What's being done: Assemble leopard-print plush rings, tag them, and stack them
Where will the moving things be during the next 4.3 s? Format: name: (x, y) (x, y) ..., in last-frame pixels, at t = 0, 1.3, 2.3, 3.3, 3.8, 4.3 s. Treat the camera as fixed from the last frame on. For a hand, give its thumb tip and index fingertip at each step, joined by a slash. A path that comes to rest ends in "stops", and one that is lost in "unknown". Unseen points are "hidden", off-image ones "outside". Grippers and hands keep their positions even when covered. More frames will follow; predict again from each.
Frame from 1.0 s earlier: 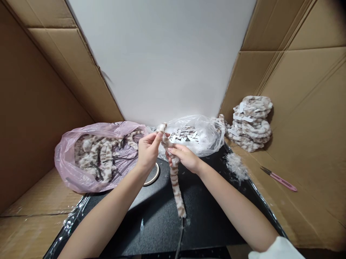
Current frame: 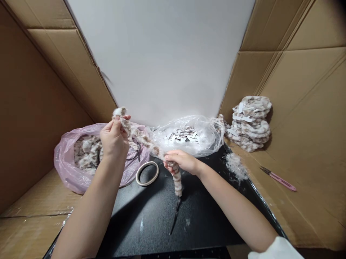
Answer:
leopard-print plush strip: (154, 149) (155, 162) (159, 163) (162, 166) (165, 167) (166, 167)
left hand: (121, 114)/(123, 119) (167, 136)/(171, 138) (169, 139)/(166, 149) (171, 137)/(176, 143) (170, 138)/(174, 146) (172, 141)/(175, 145)
right hand: (163, 159)/(166, 166) (162, 148)/(158, 149) (165, 144)/(166, 149) (166, 147)/(167, 155) (169, 143)/(169, 152) (168, 146)/(168, 151)

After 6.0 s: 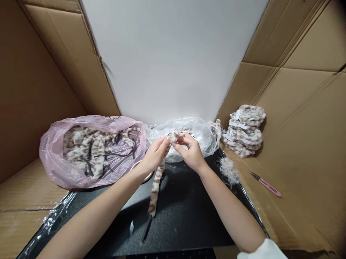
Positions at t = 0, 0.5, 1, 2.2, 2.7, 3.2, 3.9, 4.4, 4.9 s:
leopard-print plush strip: (161, 168) (153, 176) (154, 173) (157, 172) (157, 167) (158, 168) (190, 151) (181, 155) (144, 155)
left hand: (173, 137)/(169, 147) (175, 143)/(171, 152) (175, 141)/(176, 149) (178, 142)/(170, 152) (177, 143)/(168, 151) (179, 146)/(170, 154) (183, 154)/(178, 162) (162, 159)/(156, 168) (141, 156)/(131, 162)
right hand: (172, 143)/(171, 142) (174, 146)/(176, 142) (171, 151)/(170, 140) (184, 132)/(180, 132) (194, 127)/(189, 124) (191, 126)/(183, 133) (243, 123)/(244, 127) (238, 128)/(241, 137) (211, 158)/(210, 166)

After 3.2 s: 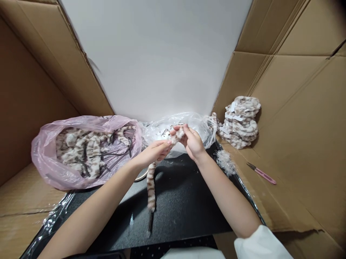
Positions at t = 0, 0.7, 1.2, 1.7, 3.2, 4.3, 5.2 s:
leopard-print plush strip: (152, 165) (185, 146) (175, 150) (137, 154) (163, 134) (157, 124) (146, 146)
left hand: (174, 141)/(165, 150) (178, 150)/(173, 158) (156, 156)/(151, 165) (133, 155)/(124, 161) (162, 141)/(164, 136) (158, 128)/(161, 124) (163, 140)/(159, 132)
right hand: (183, 121)/(176, 129) (237, 115)/(237, 119) (231, 121)/(234, 129) (207, 151)/(206, 159) (158, 188)/(162, 168) (151, 174)/(155, 160) (163, 197)/(164, 174)

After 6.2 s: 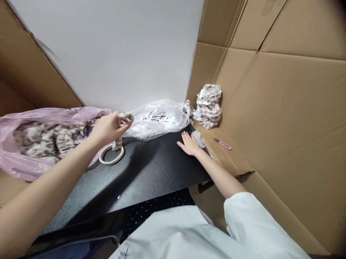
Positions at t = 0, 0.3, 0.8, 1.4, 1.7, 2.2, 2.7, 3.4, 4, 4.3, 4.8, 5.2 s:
leopard-print plush strip: (120, 129) (132, 136) (149, 143) (164, 137) (155, 152) (145, 152) (125, 147) (141, 146) stops
left hand: (131, 124)/(124, 124) (142, 133)/(134, 134) (157, 136)/(153, 144) (137, 143)/(140, 145) (146, 135)/(150, 138) (117, 130)/(122, 136) (79, 125)/(95, 130) (151, 148)/(151, 156) (153, 150)/(155, 156) (154, 151)/(154, 160) (159, 159)/(158, 151) (160, 156)/(158, 152)
right hand: (176, 142)/(180, 133) (172, 170)/(167, 155) (185, 134)/(184, 121) (163, 137)/(166, 145) (153, 150)/(160, 156) (158, 151)/(166, 157) (165, 143)/(170, 150) (155, 149)/(157, 153) (155, 152)/(154, 149) (154, 155)/(153, 156) (156, 147)/(155, 148) (163, 142)/(154, 146)

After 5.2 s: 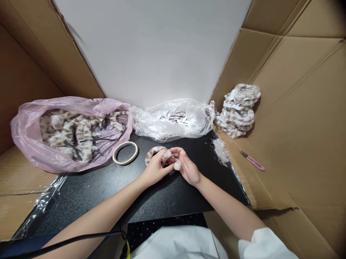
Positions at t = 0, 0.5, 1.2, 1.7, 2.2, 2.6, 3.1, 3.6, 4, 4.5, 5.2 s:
leopard-print plush strip: (157, 152) (161, 154) (161, 158) (163, 158) (162, 158) (163, 157) (163, 158) (155, 165) (151, 160) (149, 158) (148, 158)
left hand: (177, 165)/(174, 158) (179, 168)/(180, 163) (174, 160)/(168, 166) (173, 160)/(167, 167) (173, 160)/(168, 166) (173, 161)/(168, 166) (175, 162)/(170, 170) (179, 156)/(180, 158) (178, 149)/(178, 158) (174, 145)/(176, 152) (176, 150)/(172, 157)
right hand: (183, 151)/(172, 152) (183, 149)/(174, 148) (173, 156)/(173, 157) (198, 141)/(195, 142) (225, 141)/(223, 144) (229, 136)/(225, 135) (171, 162)/(171, 160) (180, 147)/(179, 149) (184, 117)/(182, 119) (181, 115)/(179, 117) (180, 150)/(180, 152)

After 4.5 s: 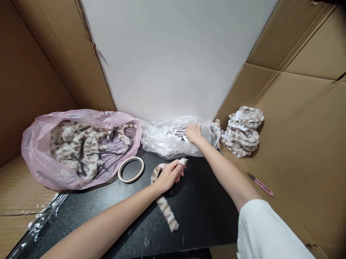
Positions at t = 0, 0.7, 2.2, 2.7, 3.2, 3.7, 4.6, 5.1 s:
leopard-print plush strip: (156, 176) (156, 177) (154, 177) (154, 180) (154, 176) (153, 176) (151, 179) (148, 187)
small white label tag: hidden (186, 167) (186, 175) (185, 170) (184, 173) (185, 175) (186, 178) (184, 180)
left hand: (183, 164)/(183, 170) (185, 169)/(180, 177) (185, 172)/(179, 179) (185, 169)/(182, 176) (184, 169)/(180, 180) (186, 172)/(177, 182) (187, 177)/(180, 184) (187, 176)/(178, 188)
right hand: (188, 131)/(185, 133) (189, 169)/(189, 171) (192, 168)/(193, 169) (188, 171)/(184, 171) (184, 175)/(181, 171) (187, 177)/(184, 172) (187, 178)/(186, 174) (185, 181)/(183, 179)

